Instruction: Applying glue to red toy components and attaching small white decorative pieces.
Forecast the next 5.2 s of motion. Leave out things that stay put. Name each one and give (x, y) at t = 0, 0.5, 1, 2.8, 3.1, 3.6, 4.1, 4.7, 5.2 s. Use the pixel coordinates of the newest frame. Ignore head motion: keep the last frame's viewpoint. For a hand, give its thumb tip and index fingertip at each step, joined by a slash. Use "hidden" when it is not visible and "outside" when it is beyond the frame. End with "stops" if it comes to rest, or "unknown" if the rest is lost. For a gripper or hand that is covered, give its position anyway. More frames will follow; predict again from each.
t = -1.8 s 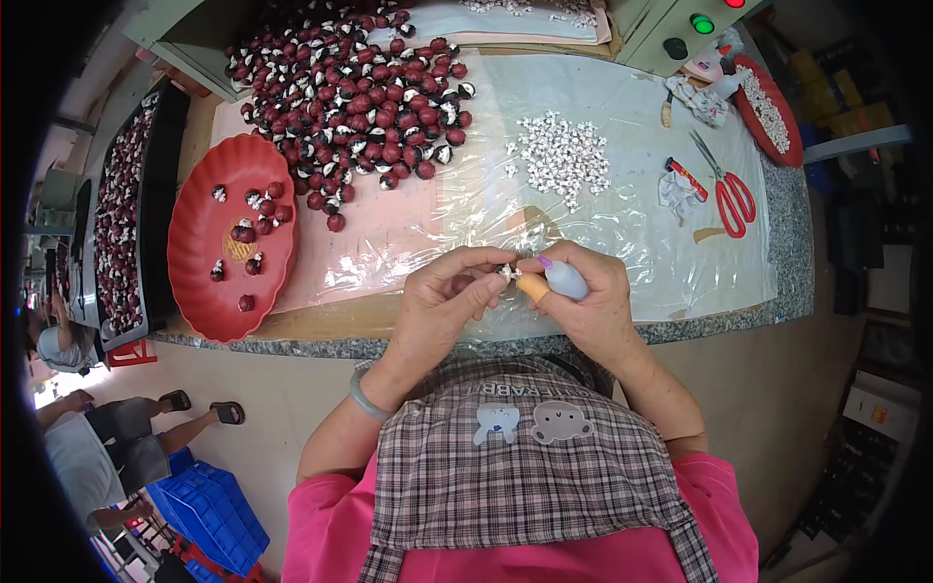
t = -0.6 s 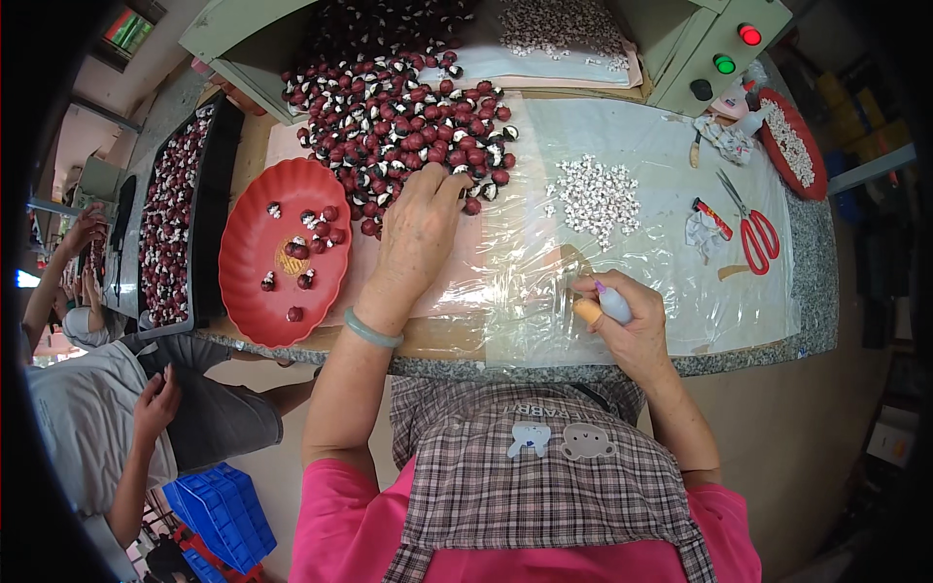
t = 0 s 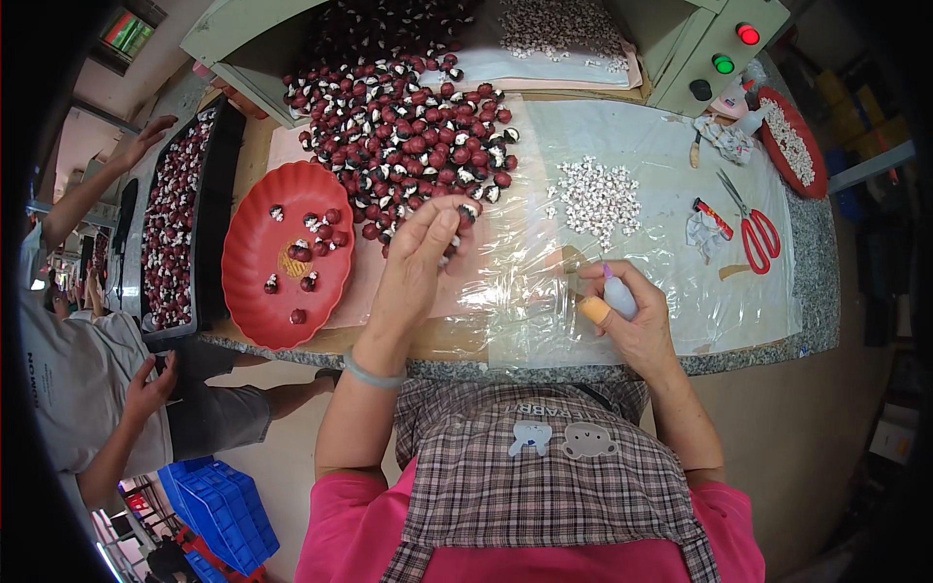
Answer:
glue bottle with purple nozzle: (618, 296) (616, 282) (624, 276) (644, 251) (622, 250) (622, 261) (609, 294) (596, 315) (611, 298)
red, black and white toy body: (466, 213) (505, 273) (514, 282) (518, 289) (520, 296) (518, 296) (537, 301) (539, 307) (451, 315)
small white decorative piece: hidden hidden hidden hidden hidden hidden (559, 296) (544, 306) (493, 288)
left hand: (455, 211)/(471, 212) (492, 265)/(523, 256) (511, 283)/(524, 267) (516, 294)/(534, 275) (516, 299)/(533, 281) (515, 301)/(533, 281) (536, 310)/(547, 287) (539, 320)/(551, 290) (428, 271)/(450, 279)
right hand: (584, 303)/(587, 275) (608, 282)/(608, 261) (624, 279)/(631, 238) (626, 254)/(634, 239) (611, 255)/(616, 237) (611, 271)/(616, 254) (570, 299)/(567, 291) (553, 312)/(559, 306) (572, 303)/(568, 286)

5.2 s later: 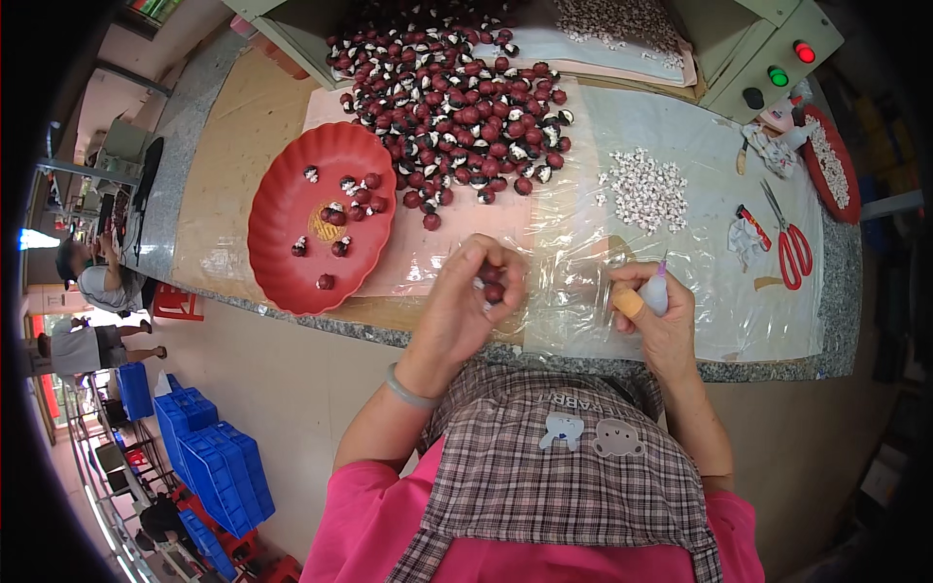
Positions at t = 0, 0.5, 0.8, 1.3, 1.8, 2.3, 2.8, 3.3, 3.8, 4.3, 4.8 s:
glue bottle with purple nozzle: (655, 293) (652, 294) (647, 293) (657, 287) (664, 296) (655, 299) (679, 289) (691, 249) (661, 245) (652, 255) (659, 265)
red, black and white toy body: (493, 291) (465, 257) (450, 238) (511, 270) (519, 277) (522, 276) (522, 275) (526, 281) (529, 280) (535, 277) (537, 279)
red, black and white toy body: (432, 222) (468, 231) (490, 238) (557, 281) (562, 286) stops
small white decorative piece: (538, 269) (488, 246) (459, 233) (515, 269) (523, 274) (527, 275) (534, 274) (535, 283) (539, 279) hidden hidden
left hand: (474, 243)/(496, 254) (442, 232)/(440, 218) (480, 235)/(483, 225) (542, 272)/(559, 257) (551, 274)/(562, 267) (552, 276)/(562, 270) (558, 280)/(564, 267) (560, 294)/(566, 273) stops
right hand: (616, 293)/(613, 275) (616, 294)/(613, 281) (612, 300)/(615, 274) (642, 292)/(650, 257) (662, 300)/(678, 248) (646, 301)/(664, 254) (666, 296)/(686, 262) (671, 250)/(680, 238) (651, 250)/(654, 230) (645, 260)/(648, 240) (628, 276)/(627, 261)

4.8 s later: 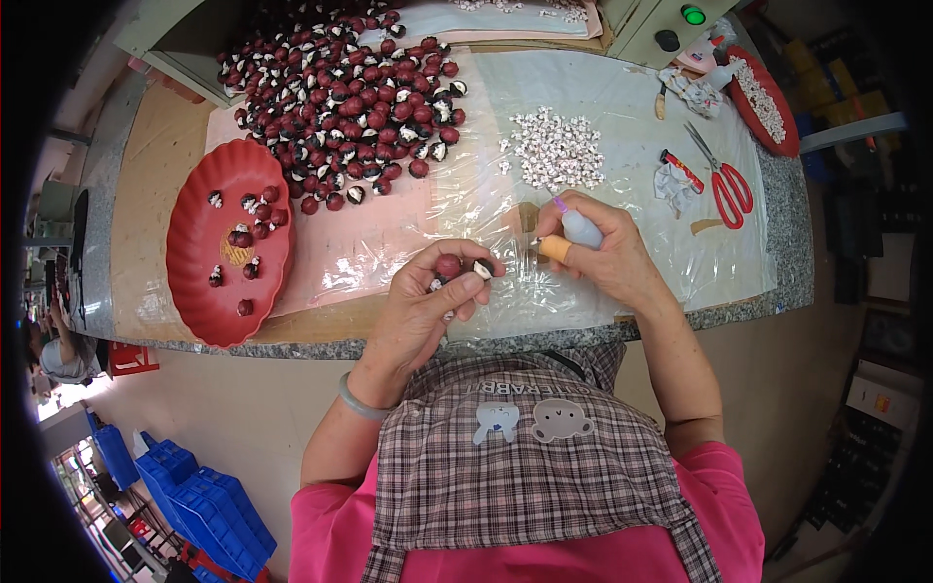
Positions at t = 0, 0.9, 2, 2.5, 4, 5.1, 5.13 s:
glue bottle with purple nozzle: (580, 227) (558, 273) (570, 262) (577, 269) (588, 262) (630, 232) (636, 231)
red, black and white toy body: (448, 267) (472, 283) hidden hidden hidden hidden hidden
red, black and white toy body: (483, 270) (495, 280) (242, 211) hidden hidden hidden hidden
red, black and white toy body: (382, 187) (382, 187) (382, 187) hidden (477, 269) (466, 269) (468, 269)
small white decorative piece: (535, 243) (504, 277) hidden hidden hidden hidden hidden
left hand: (479, 272)/(484, 251) (492, 291)/(495, 268) (253, 255)/(257, 215) (387, 197)/(387, 184) (469, 275)/(476, 249) (459, 276)/(469, 243) (460, 275)/(470, 244)
right hand: (548, 245)/(544, 229) (521, 279)/(523, 273) (528, 275)/(522, 252) (534, 280)/(529, 261) (571, 276)/(591, 211) (612, 250)/(624, 213) (618, 243)/(630, 214)

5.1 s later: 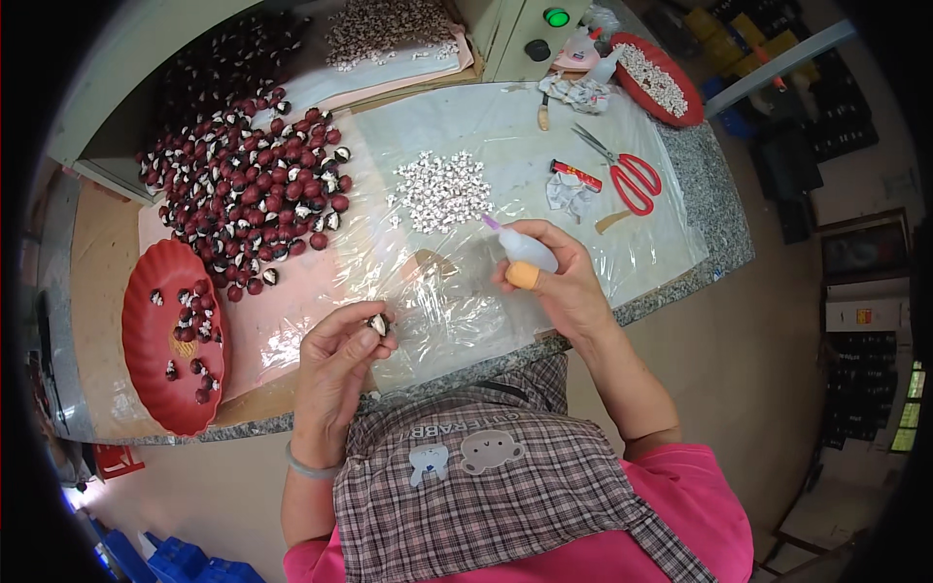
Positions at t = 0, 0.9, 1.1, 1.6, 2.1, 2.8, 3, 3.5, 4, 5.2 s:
glue bottle with purple nozzle: (528, 251) (500, 326) (468, 346) (558, 293) (641, 227) (532, 203) (511, 201) (506, 257) (475, 310) (486, 304)
crumpled white tissue: (567, 194) (426, 321) (419, 330) (474, 306) (579, 218) stops
red, black and white toy body: (378, 325) hidden hidden (445, 331) (425, 324) (420, 331) (414, 331) (412, 320) (413, 321) hidden
small white decorative piece: hidden hidden hidden hidden hidden hidden hidden (456, 274) (423, 317) hidden
left hand: (370, 333)/(375, 301) (416, 331)/(430, 309) (417, 334)/(431, 311) (432, 333)/(444, 310) (414, 328)/(427, 306) (412, 335)/(423, 310) (407, 336)/(418, 311) (405, 329)/(414, 300) (407, 329)/(411, 303) (317, 251)/(315, 236)
right hand: (512, 267)/(520, 236) (460, 327)/(451, 310) (455, 340)/(440, 323) (524, 290)/(518, 274) (613, 230)/(609, 207) (518, 213)/(517, 199) (502, 207)/(504, 193) (472, 278)/(468, 263) (438, 323)/(440, 308) (447, 320)/(444, 295)

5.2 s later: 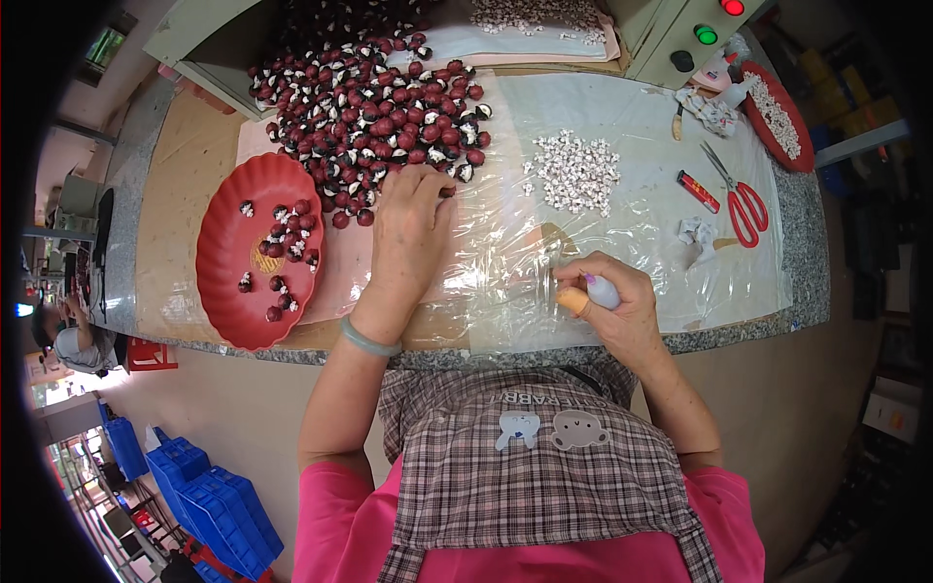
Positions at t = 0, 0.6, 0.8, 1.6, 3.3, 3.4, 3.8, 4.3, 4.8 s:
glue bottle with purple nozzle: (601, 291) (606, 271) (618, 267) (621, 278) (632, 217) (628, 217) (632, 218) (611, 274) (591, 296)
red, black and white toy body: (446, 189) (498, 257) (503, 267) (515, 278) (511, 278) (510, 278) (513, 281) (528, 285) (531, 287)
left hand: (442, 198)/(444, 183) (482, 254)/(501, 234) (486, 264)/(507, 244) (505, 276)/(514, 258) (503, 284)/(518, 262) (504, 285)/(517, 262) (506, 288)/(521, 261) (525, 291)/(538, 265) (526, 296)/(541, 274)
right hand: (560, 297)/(563, 273) (596, 280)/(594, 246) (599, 276)/(605, 238) (608, 284)/(628, 229) (613, 220)/(627, 207) (610, 220)/(625, 206) (613, 224)/(616, 212) (568, 283)/(564, 275) (547, 295)/(551, 285)

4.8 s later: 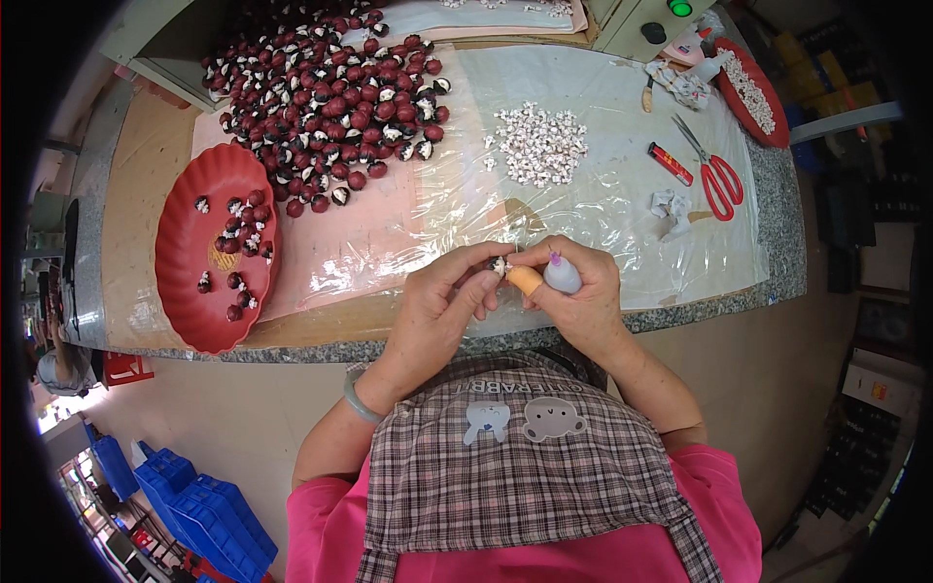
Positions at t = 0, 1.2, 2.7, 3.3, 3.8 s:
glue bottle with purple nozzle: (561, 274) (583, 263) (590, 255) (582, 262) (625, 201)
red, black and white toy body: (496, 267) hidden (453, 261) (454, 265) hidden
red, black and white toy body: (424, 149) (427, 149) (486, 256) (489, 260) (479, 255)
left hand: (491, 277)/(506, 252) (429, 158)/(419, 139) (480, 260)/(495, 238) (484, 262)/(497, 243) (473, 256)/(489, 234)
right hand: (513, 275)/(517, 263) (540, 261)/(539, 242) (573, 264)/(594, 210) (560, 273)/(583, 216) (611, 209)/(616, 180)

